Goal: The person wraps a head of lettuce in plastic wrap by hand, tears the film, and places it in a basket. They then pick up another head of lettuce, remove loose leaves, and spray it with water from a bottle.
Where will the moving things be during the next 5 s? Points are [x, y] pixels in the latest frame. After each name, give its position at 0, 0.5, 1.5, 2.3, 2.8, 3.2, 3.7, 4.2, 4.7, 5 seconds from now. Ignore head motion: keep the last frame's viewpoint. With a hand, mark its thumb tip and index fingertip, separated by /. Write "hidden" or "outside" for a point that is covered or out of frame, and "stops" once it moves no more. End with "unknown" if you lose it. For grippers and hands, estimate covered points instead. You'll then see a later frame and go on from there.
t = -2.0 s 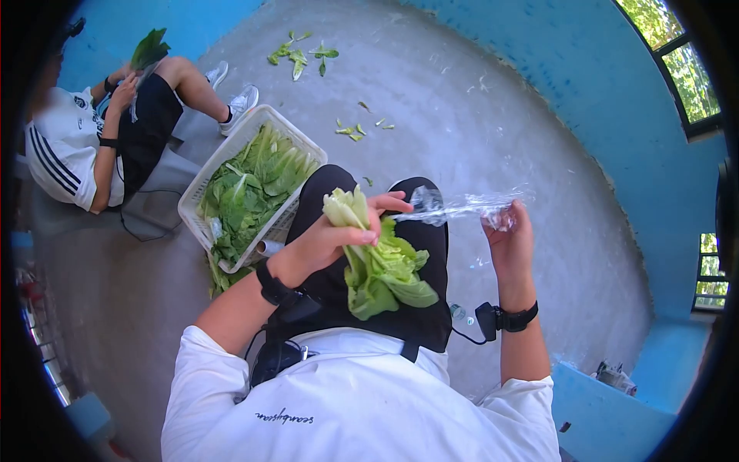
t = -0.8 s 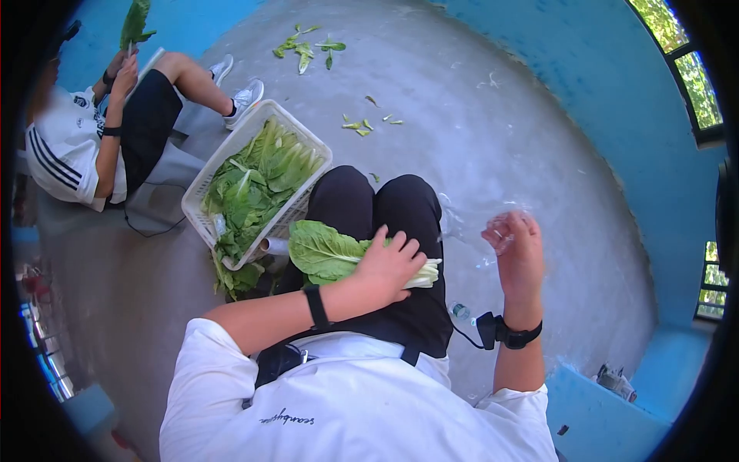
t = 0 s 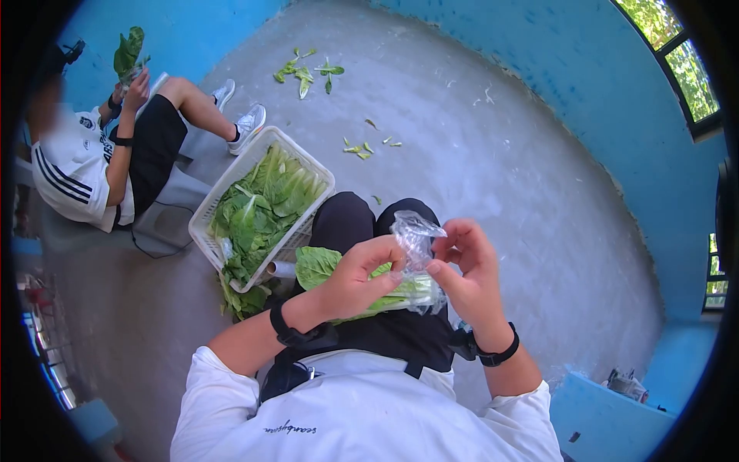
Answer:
sheet of clear plastic wrap: [416, 254] [412, 257] [414, 258] [404, 263] [393, 254] [384, 257] [412, 291] [420, 303] [399, 290] [397, 281]
left hand: [398, 278]/[403, 272] [360, 245]/[369, 256] [405, 274]/[399, 268] [357, 237]/[353, 238] [348, 217]/[348, 214] [349, 214]/[352, 212] [357, 315]/[373, 304] [415, 296]/[422, 296] [374, 264]/[366, 262] [374, 253]/[374, 234]
right hand: [428, 256]/[436, 242] [455, 248]/[448, 250] [455, 247]/[449, 252] [504, 258]/[493, 277] [441, 269]/[439, 261] [448, 275]/[439, 270] [461, 260]/[455, 264] [453, 312]/[453, 309] [435, 264]/[440, 261] [432, 251]/[440, 242]

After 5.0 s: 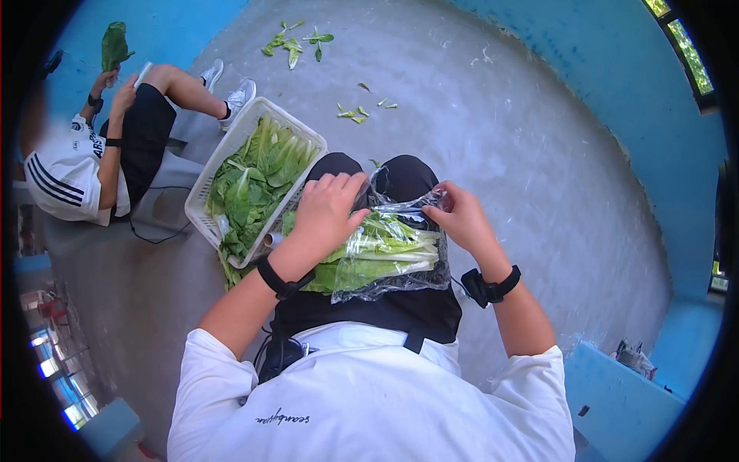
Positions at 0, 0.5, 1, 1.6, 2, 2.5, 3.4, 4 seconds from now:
head of green lettuce: [361, 246] [357, 237] [353, 242] [361, 252] [371, 246] [383, 229] [387, 235] [358, 215]
sheet of clear plastic wrap: [390, 243] [392, 239] [394, 257] [400, 256] [395, 230] [413, 215] [406, 211] [352, 209]
left hand: [362, 212]/[361, 191] [390, 272]/[402, 215] [380, 272]/[395, 238] [379, 277]/[390, 252] [387, 267]/[394, 236] [406, 236]/[393, 192] [403, 234]/[393, 183] [375, 206]/[357, 174]
right hand: [428, 208]/[436, 198] [416, 247]/[422, 210] [413, 272]/[410, 243] [442, 251]/[410, 228] [424, 235]/[421, 227] [415, 228]/[426, 210] [417, 220]/[432, 223] [405, 235]/[410, 216]

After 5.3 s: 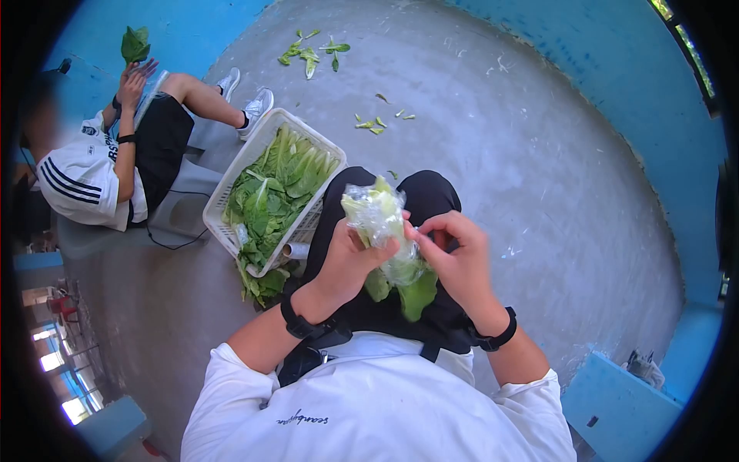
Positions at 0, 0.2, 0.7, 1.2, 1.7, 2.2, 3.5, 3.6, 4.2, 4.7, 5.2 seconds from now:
head of green lettuce: [388, 245] [382, 249] [386, 262] [388, 257] [404, 290] [402, 287] [393, 281] [392, 270] [413, 281] [429, 270] [432, 305]
sheet of clear plastic wrap: [382, 228] [373, 230] [369, 235] [382, 231] [418, 257] [418, 256] [406, 259] [401, 250] [430, 252] [450, 242] [454, 275]
left hand: [401, 243]/[401, 217] [385, 236]/[388, 208] [380, 248]/[398, 221] [353, 207]/[406, 208] [417, 254]/[437, 263] [427, 252]/[438, 249] [394, 234]/[426, 233] [386, 225]/[416, 221] [433, 276]/[434, 236] [449, 296]/[449, 244] [439, 347]/[449, 337]
right hand: [424, 238]/[426, 232] [414, 244]/[415, 239] [400, 245]/[402, 243] [398, 258]/[413, 256] [441, 210]/[428, 187] [439, 206]/[438, 190] [448, 256]/[442, 254] [453, 250]/[453, 244] [408, 259]/[396, 234] [421, 235]/[432, 231] [477, 326]/[439, 317]

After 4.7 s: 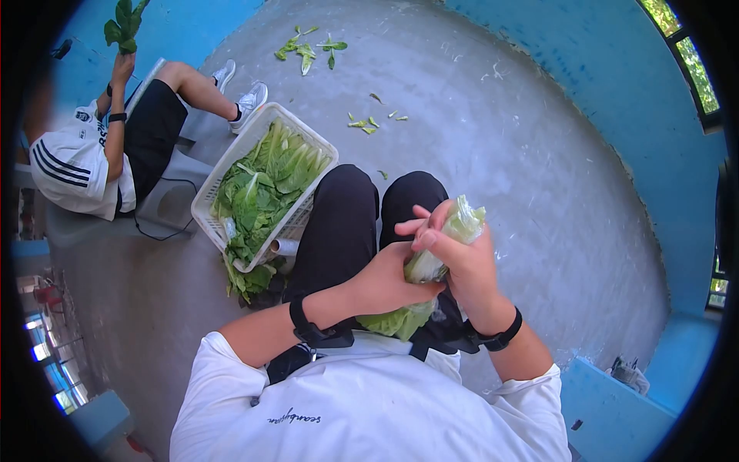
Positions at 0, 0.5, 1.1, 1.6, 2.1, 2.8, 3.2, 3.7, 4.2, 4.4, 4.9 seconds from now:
head of green lettuce: [425, 269] [429, 303] [384, 244] [385, 250] [384, 240] [397, 239] [400, 242] [396, 254] [413, 259] [401, 245] [426, 268]
sheet of clear plastic wrap: [446, 243] [451, 275] [379, 215] [381, 222] [382, 216] [404, 210] [408, 212] [405, 220] [431, 237] [418, 221] [446, 240]
left hand: [443, 295]/[443, 245] [434, 346]/[443, 336] [408, 254]/[407, 245] [407, 272]/[412, 251] [405, 255]/[397, 214] [404, 240]/[401, 204] [404, 237]/[407, 210] [408, 280]/[414, 223] [427, 285]/[422, 228] [419, 261]/[403, 219] [439, 284]/[428, 238]
right hand: [420, 234]/[431, 230] [474, 324]/[437, 315] [410, 285]/[424, 259] [439, 245]/[434, 253] [412, 259]/[406, 252] [408, 269]/[410, 263] [392, 299]/[388, 293] [424, 259]/[437, 217] [409, 272]/[412, 203] [441, 258]/[510, 188] [437, 220]/[444, 214]

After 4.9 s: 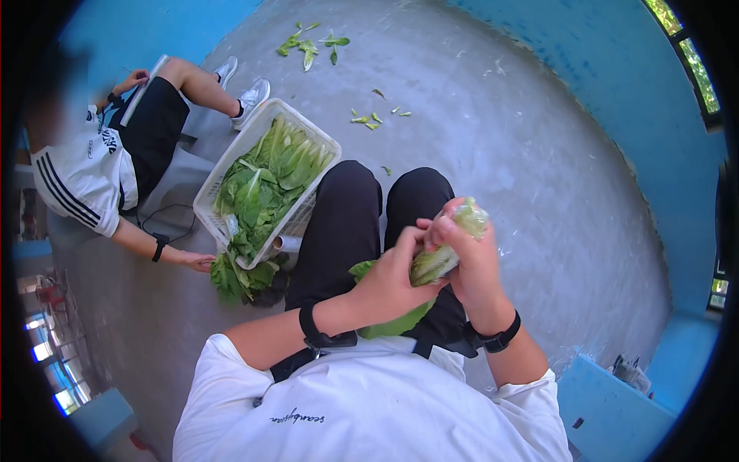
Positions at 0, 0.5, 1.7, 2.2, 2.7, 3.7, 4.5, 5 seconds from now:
head of green lettuce: [427, 268] [424, 287] [423, 234] [433, 218] [404, 232] [227, 233] [222, 235] [225, 270]
sheet of clear plastic wrap: [448, 240] [448, 259] [437, 210] [453, 196] [427, 188] [223, 214] [221, 218] [212, 257]
left hand: [440, 283]/[430, 237] [427, 312]/[435, 287] [412, 292]/[422, 248] [413, 260]/[414, 226] [404, 290]/[391, 190] [234, 252]/[215, 239] [233, 253]/[213, 241] [228, 272]/[224, 265]
right hand: [439, 221]/[446, 215] [484, 265]/[468, 242] [479, 240]/[417, 182] [423, 206]/[436, 183] [405, 219]/[402, 181] [412, 240]/[405, 220] [441, 211]/[441, 224] [444, 207]/[442, 219]

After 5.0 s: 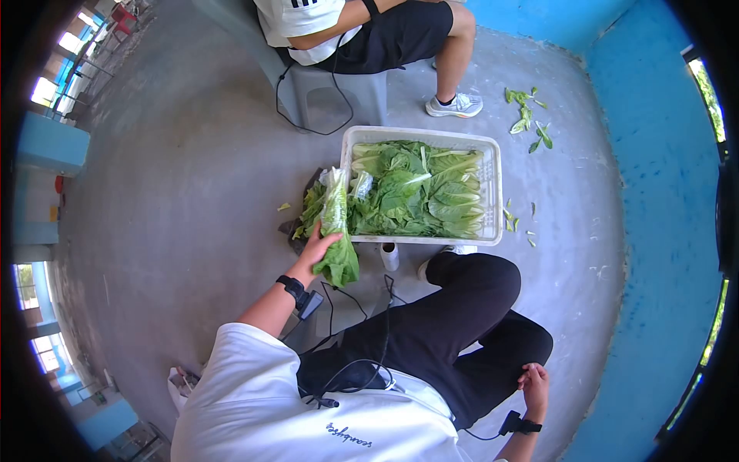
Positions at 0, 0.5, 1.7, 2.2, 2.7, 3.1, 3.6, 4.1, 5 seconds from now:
head of green lettuce: [335, 226] [378, 243] [487, 321] [469, 317] [464, 311] [472, 314] [467, 333] [538, 307] [543, 323]
sheet of clear plastic wrap: [335, 202] [391, 214] [514, 313] [499, 308] [493, 302] [504, 306] [496, 326] [559, 289] [560, 318]
left hand: [340, 235]/[334, 218] [369, 258]/[389, 247] [484, 341]/[516, 285] [476, 327]/[507, 287] [477, 319]/[508, 284] [480, 325]/[513, 292] [482, 339]/[505, 309] [546, 314]/[549, 276] [364, 203]/[353, 185]
right hand: [533, 364]/[525, 368] [519, 349]/[515, 346] [500, 328]/[513, 298] [505, 320]/[512, 305] [511, 311]/[514, 303] [518, 325]/[535, 305] [509, 337]/[522, 327] [508, 327]/[518, 304] [516, 336]/[526, 314]

